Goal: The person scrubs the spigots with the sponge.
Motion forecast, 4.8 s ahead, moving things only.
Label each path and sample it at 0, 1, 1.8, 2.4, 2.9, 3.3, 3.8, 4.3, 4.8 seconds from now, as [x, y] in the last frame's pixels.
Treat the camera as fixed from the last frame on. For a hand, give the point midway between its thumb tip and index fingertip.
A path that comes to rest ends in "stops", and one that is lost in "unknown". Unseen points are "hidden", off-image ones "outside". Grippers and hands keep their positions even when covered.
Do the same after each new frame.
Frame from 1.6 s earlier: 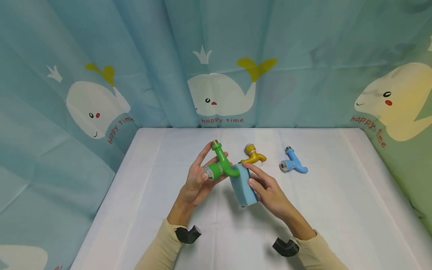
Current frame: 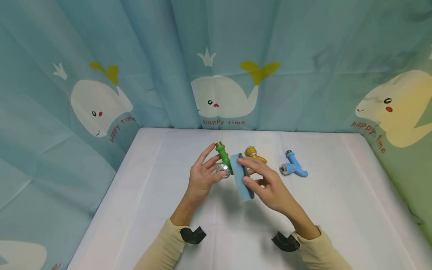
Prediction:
green spigot: [224, 160] [228, 168] [224, 172] [222, 169] [224, 174] [221, 172] [222, 167] [219, 159] [219, 162]
blue sponge: [241, 177] [245, 176] [249, 177] [249, 172] [249, 179] [248, 179] [248, 177] [273, 182] [286, 181]
left hand: [219, 157] [226, 163] [222, 163] [218, 160] [222, 166] [219, 164] [214, 160] [218, 153] [217, 154]
right hand: [243, 170] [243, 171] [247, 174] [246, 172] [246, 172] [245, 172] [248, 173] [274, 177] [287, 174]

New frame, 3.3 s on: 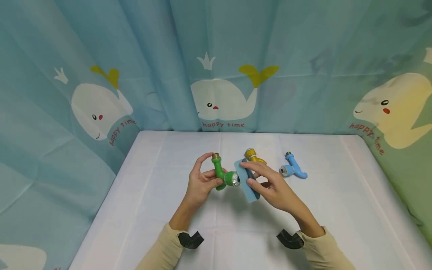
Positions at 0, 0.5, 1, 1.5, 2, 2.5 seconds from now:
green spigot: [221, 174] [221, 169] [219, 162] [218, 164] stops
blue sponge: [248, 181] [248, 179] [273, 184] [286, 182] [326, 169] [325, 168]
left hand: [219, 166] [214, 162] [218, 155] [217, 156] [211, 161] [207, 163]
right hand: [245, 174] [248, 175] [273, 178] [287, 175] [322, 160] [322, 158]

